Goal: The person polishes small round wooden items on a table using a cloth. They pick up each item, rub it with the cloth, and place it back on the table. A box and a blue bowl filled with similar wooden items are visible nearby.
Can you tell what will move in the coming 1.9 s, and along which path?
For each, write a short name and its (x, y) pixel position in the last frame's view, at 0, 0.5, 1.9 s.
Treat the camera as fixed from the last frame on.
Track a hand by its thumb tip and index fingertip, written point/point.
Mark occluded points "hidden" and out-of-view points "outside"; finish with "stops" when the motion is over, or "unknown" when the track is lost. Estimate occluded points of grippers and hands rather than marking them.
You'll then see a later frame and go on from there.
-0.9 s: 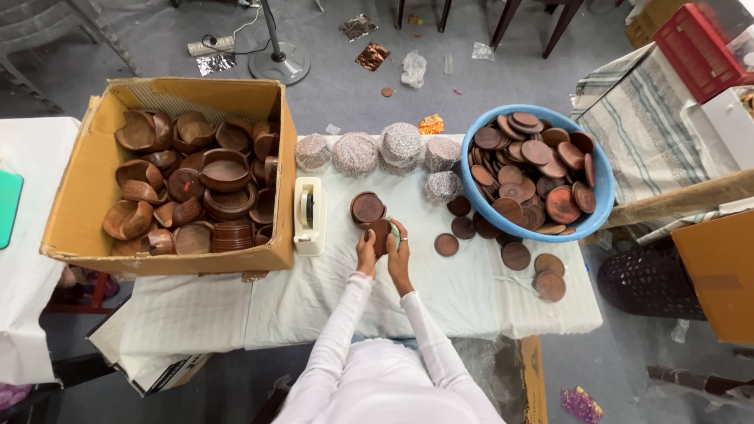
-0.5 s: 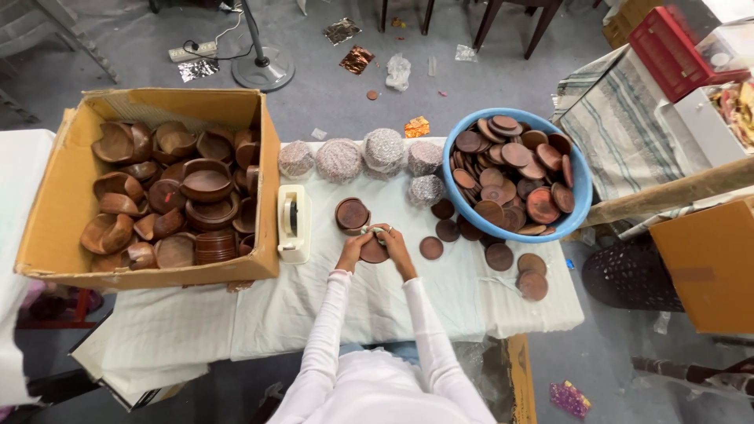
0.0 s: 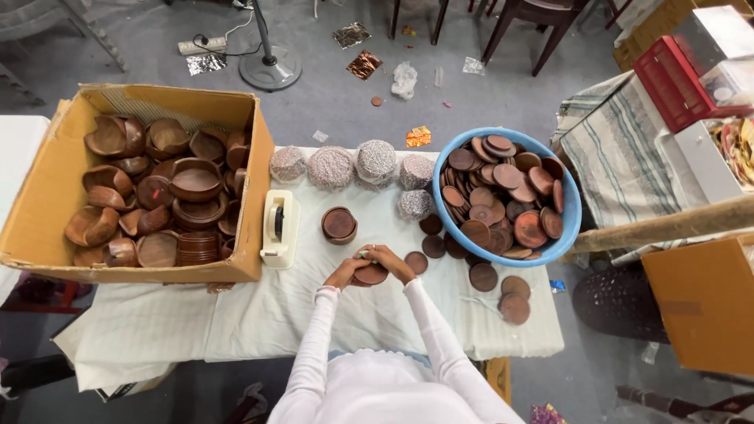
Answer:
round brown wooden coaster: (370, 272) (358, 249) (366, 261)
left hand: (367, 258)/(374, 261) (346, 238)/(351, 237) (366, 258)/(374, 256)
right hand: (366, 254)/(356, 256) (368, 247)/(366, 233) (385, 238)/(378, 234)

